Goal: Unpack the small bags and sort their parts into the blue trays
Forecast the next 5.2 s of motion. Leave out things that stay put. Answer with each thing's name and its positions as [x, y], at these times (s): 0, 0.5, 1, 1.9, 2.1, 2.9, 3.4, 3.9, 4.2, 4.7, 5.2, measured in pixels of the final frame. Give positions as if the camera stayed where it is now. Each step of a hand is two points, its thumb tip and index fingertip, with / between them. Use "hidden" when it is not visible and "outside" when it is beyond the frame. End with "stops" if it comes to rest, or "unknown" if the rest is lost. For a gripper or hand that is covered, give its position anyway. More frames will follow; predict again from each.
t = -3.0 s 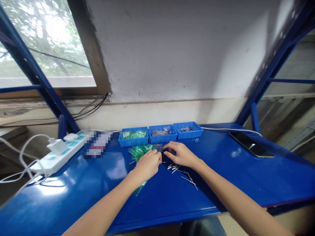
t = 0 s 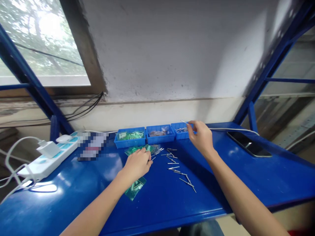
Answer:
thin metal pin: hidden hidden hidden hidden hidden hidden hidden [159, 150] [161, 149] [184, 130] hidden
left hand: [151, 161]/[150, 162] [155, 149]/[157, 154] [156, 149]/[157, 152] [163, 160]/[163, 163] [156, 151]/[157, 155] [159, 149]/[160, 156] [166, 164]/[167, 165] [158, 151]/[158, 150] [155, 148]/[156, 153] [171, 166]/[170, 163] [155, 151]/[156, 157]
right hand: [191, 127]/[190, 126] [166, 153]/[161, 150] [164, 150]/[163, 148] [177, 139]/[176, 137] [164, 153]/[163, 153] [168, 147]/[167, 148] [179, 135]/[180, 134] [165, 149]/[164, 151] [163, 152]/[163, 150] [187, 130]/[189, 128] [163, 152]/[162, 150]

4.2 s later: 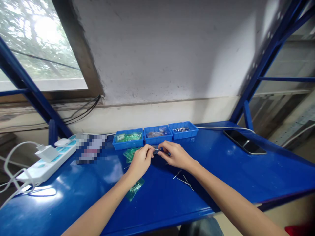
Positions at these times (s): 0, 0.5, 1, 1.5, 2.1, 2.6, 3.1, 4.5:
thin metal pin: [157, 149] [181, 130] hidden hidden hidden hidden hidden hidden
left hand: [152, 149]/[153, 154] [168, 166]/[167, 163] [152, 152]/[153, 157] [153, 149]/[154, 154] [161, 159]/[165, 159] [154, 152]/[156, 150] [154, 150]/[156, 155] [155, 149]/[156, 153]
right hand: [160, 152]/[159, 151] [183, 131]/[185, 128] [160, 152]/[159, 151] [160, 151]/[159, 153] [174, 139]/[174, 134] [163, 152]/[163, 152] [162, 151]/[162, 150] [161, 149]/[160, 150]

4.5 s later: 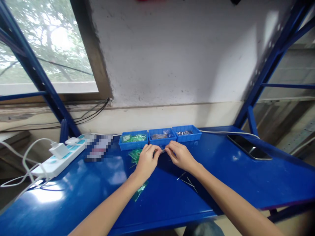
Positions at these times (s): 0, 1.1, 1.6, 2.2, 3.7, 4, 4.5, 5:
thin metal pin: hidden [163, 149] [164, 150] [190, 122] hidden hidden hidden hidden
thin metal pin: hidden hidden hidden hidden [168, 155] [175, 143] hidden hidden
left hand: [160, 150]/[161, 153] [158, 151]/[162, 151] [160, 148]/[162, 150] [172, 154]/[177, 150] [164, 153]/[168, 158] [166, 159]/[170, 157] [158, 150]/[161, 150] [154, 146]/[156, 148]
right hand: [166, 150]/[166, 151] [167, 152]/[165, 150] [167, 149]/[167, 152] [189, 128]/[189, 127] [171, 158]/[170, 157] [180, 145]/[179, 146] [167, 145]/[166, 145] [163, 146]/[162, 148]

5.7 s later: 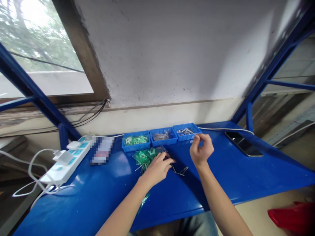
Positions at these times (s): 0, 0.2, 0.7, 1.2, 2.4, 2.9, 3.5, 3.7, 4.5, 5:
thin metal pin: hidden hidden hidden hidden [163, 151] [164, 150] [186, 131] hidden hidden hidden
left hand: [170, 164]/[175, 162] [172, 166]/[173, 167] [158, 149]/[159, 146] [157, 149]/[160, 152] [158, 151]/[161, 151] [161, 151]/[162, 155] [161, 159]/[160, 159] [160, 159]/[159, 157] [161, 153]/[162, 152] [161, 152]/[163, 151]
right hand: [193, 136]/[191, 135] [182, 137]/[182, 135] [166, 153]/[164, 153] [166, 151]/[165, 150] [167, 153]/[165, 151] [167, 151]/[167, 151] [188, 134]/[189, 131] [175, 143]/[175, 141] [168, 150]/[167, 152] [167, 152]/[165, 152]

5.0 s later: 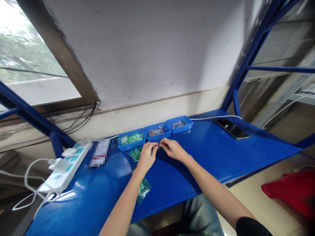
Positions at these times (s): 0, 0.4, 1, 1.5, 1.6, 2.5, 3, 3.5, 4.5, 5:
green plastic bag of parts: [144, 190] [144, 190] [144, 190] [144, 190] [144, 190] [144, 190] [144, 190] [144, 190] [160, 137] [148, 148]
thin metal pin: hidden hidden [181, 160] [175, 157] [174, 156] [165, 150] [164, 150] [184, 126] hidden hidden
left hand: [156, 147]/[158, 146] [155, 146]/[157, 149] [176, 167]/[179, 161] [169, 158]/[168, 156] [166, 157]/[165, 155] [161, 150]/[162, 152] [161, 150]/[163, 153] [149, 159]/[150, 155] [152, 148]/[153, 145] [148, 148]/[150, 148]
right hand: [162, 146]/[160, 146] [161, 146]/[160, 147] [179, 139]/[176, 134] [171, 155]/[168, 153] [167, 154]/[166, 154] [168, 150]/[167, 151] [167, 151]/[168, 155] [184, 128]/[184, 122] [162, 140]/[162, 137] [158, 146]/[155, 150]

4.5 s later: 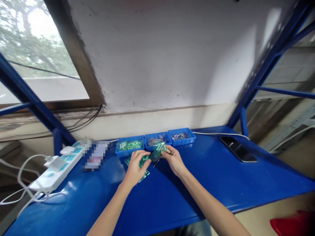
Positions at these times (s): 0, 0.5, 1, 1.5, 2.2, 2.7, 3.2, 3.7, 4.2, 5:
green plastic bag of parts: [158, 150] [146, 160] [145, 158] [134, 144] [137, 143] [128, 146] stops
clear plastic bag of parts: [155, 156] [155, 156] [155, 156] [155, 156] [155, 156] [156, 157] [148, 155] [156, 142] stops
left hand: [150, 158]/[152, 156] [146, 158]/[148, 158] [145, 154]/[148, 159] [132, 147]/[133, 144] [136, 147]/[135, 151] [137, 147]/[133, 145] [144, 155]/[146, 157] [139, 156]/[142, 155] [139, 154]/[142, 157] [145, 161]/[148, 160]
right hand: [161, 152]/[162, 148] [156, 157]/[153, 161] [156, 160]/[149, 159] [160, 154]/[157, 151] [160, 154]/[158, 154] [160, 154]/[158, 149] [155, 160]/[150, 159] [152, 160]/[151, 154] [149, 155]/[147, 156] [151, 154]/[149, 161]

